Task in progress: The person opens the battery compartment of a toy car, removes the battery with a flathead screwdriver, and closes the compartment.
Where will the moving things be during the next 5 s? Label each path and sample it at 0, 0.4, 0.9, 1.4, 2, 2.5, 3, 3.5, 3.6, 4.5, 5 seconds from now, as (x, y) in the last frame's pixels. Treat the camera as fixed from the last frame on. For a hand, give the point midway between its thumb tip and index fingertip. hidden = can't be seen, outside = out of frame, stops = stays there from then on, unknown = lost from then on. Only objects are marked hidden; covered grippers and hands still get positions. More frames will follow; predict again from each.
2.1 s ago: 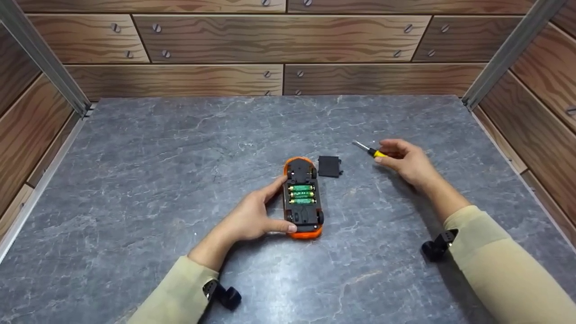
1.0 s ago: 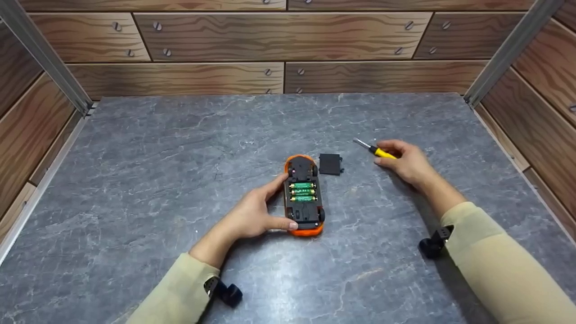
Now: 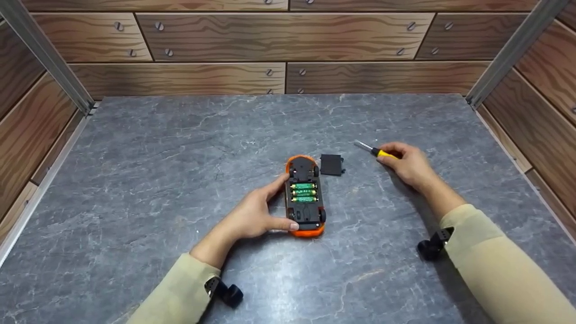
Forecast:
yellow-handled flathead screwdriver: (378, 152) (383, 148) (389, 145) (369, 149) (353, 153) (351, 157) (344, 159) (342, 163) stops
right hand: (384, 158) (388, 154) (394, 153) (378, 152) (367, 152) (360, 155) (355, 155) (352, 162) stops

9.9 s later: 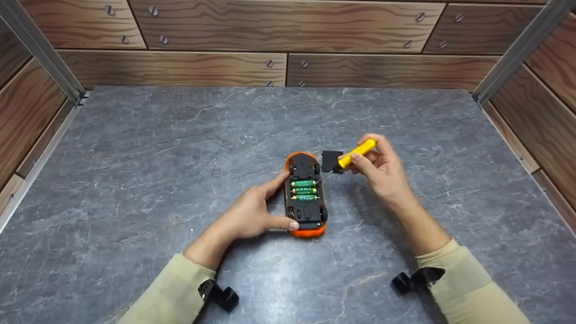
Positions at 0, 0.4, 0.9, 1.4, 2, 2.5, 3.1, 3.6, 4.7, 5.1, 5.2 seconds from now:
right hand: (360, 156) (360, 156) (360, 156) (361, 156) (360, 155) (361, 154) (360, 154) (363, 151) (351, 161) stops

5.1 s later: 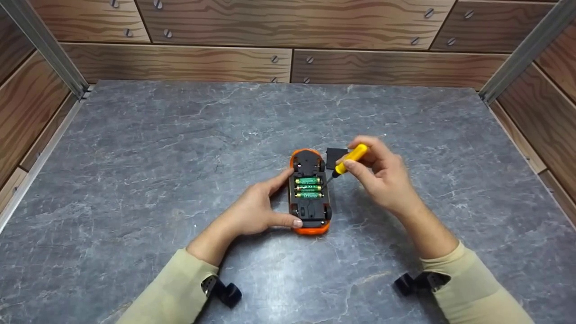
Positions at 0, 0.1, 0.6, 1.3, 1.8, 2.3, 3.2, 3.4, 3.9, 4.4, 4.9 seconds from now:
right hand: (355, 161) (353, 162) (352, 166) (363, 165) (365, 164) (367, 163) stops

